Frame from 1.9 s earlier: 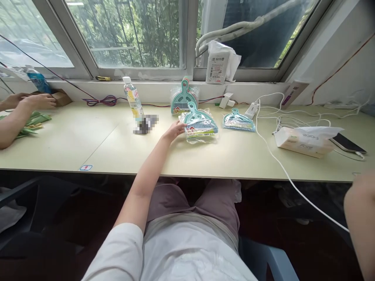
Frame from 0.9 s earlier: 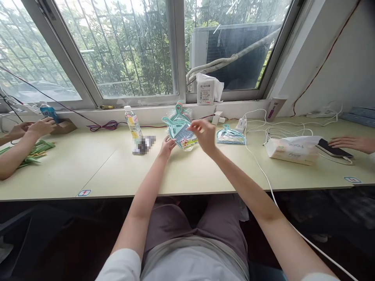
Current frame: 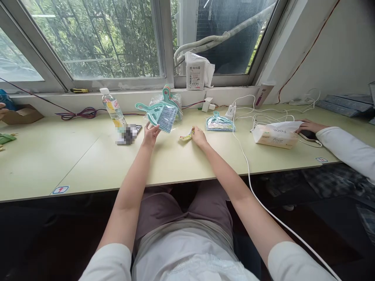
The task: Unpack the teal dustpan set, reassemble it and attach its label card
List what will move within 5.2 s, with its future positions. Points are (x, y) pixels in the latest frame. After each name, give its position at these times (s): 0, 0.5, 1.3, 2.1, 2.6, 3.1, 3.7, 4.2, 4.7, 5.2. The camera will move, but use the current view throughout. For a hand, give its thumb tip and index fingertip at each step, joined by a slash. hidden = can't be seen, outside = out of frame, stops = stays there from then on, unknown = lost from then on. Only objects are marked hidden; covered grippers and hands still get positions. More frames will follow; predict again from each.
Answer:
teal dustpan: (161, 114) (176, 115) (175, 125) (174, 127) (181, 125) (175, 127) (180, 130) (167, 136) (171, 143) (171, 143)
teal hand brush: (162, 115) (177, 116) (176, 125) (176, 128) (182, 125) (175, 128) (186, 130) (189, 130) (194, 138) (196, 138)
clear plastic bag: (162, 115) (173, 115) (167, 120) (137, 130) (133, 135) stops
left hand: (159, 125)/(151, 118) (168, 128)/(164, 118) (156, 123)/(158, 122) (145, 122)/(147, 124) (141, 119)/(116, 118) (165, 122)/(167, 120) (176, 127)/(177, 120) (161, 128)/(163, 131) (162, 133)/(164, 135) (154, 126)/(158, 128)
right hand: (194, 135)/(191, 130) (187, 124)/(185, 127) (183, 127)/(186, 124) (185, 127)/(188, 124) (191, 127)/(193, 124) (195, 124)/(195, 119) (185, 125)/(189, 127) (192, 117)/(195, 128) (197, 132)/(197, 133) (209, 121)/(206, 123)

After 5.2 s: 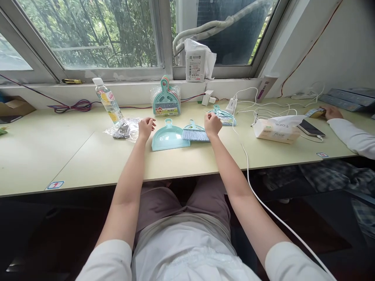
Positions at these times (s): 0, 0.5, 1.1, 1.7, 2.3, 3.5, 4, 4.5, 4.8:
teal dustpan: (169, 138) (169, 138) (170, 138) (171, 136) (194, 138) (194, 139) (195, 139) (190, 133) (190, 133)
left hand: (152, 120)/(156, 121) (151, 120)/(155, 121) (160, 125)/(161, 126) (160, 129)/(159, 131) (175, 129)/(177, 128) (174, 133)/(181, 131) (174, 134)/(181, 132) (172, 120)/(170, 108) (187, 128)/(191, 130)
right hand: (208, 114)/(206, 117) (214, 109)/(215, 111) (192, 124)/(197, 129) (194, 118)/(196, 123) (184, 129)/(187, 131) (186, 133)/(185, 130) (187, 134)/(185, 131) (185, 127)/(185, 123) (187, 122)/(188, 119)

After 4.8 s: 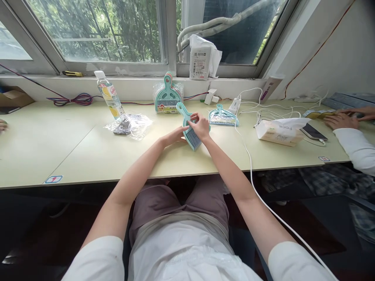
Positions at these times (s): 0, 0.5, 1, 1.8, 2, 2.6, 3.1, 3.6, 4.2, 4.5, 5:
teal dustpan: (192, 131) (170, 116) (168, 117) (179, 120) (178, 120) (183, 125) (180, 123) (181, 122) (177, 116) stops
teal hand brush: (192, 131) (172, 117) (170, 118) (179, 120) (178, 120) (183, 124) (180, 122) (181, 121) (177, 116) stops
yellow-green label card: (189, 121) (189, 121) (187, 122) (183, 115) (183, 115) (186, 128) (183, 128) (183, 127) (180, 123) stops
left hand: (189, 126)/(193, 128) (165, 117)/(166, 115) (165, 118)/(162, 116) (179, 123)/(177, 119) (178, 126)/(176, 117) (178, 132)/(180, 121) (176, 126)/(177, 119) (177, 128)/(177, 119) (174, 123)/(170, 111) stops
right hand: (189, 120)/(190, 117) (198, 122)/(202, 110) (189, 128)/(188, 129) (179, 123)/(176, 126) (179, 123)/(175, 126) (193, 121)/(196, 115) (191, 127)/(193, 117) (191, 126)/(194, 116) (184, 123)/(185, 121) stops

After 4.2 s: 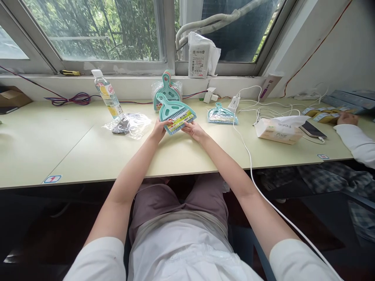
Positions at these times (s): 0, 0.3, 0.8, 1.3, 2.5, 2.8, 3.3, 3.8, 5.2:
yellow-green label card: (179, 122) (180, 122) (181, 122) (182, 122) (183, 122) (184, 122) (185, 121) (186, 120) (187, 124)

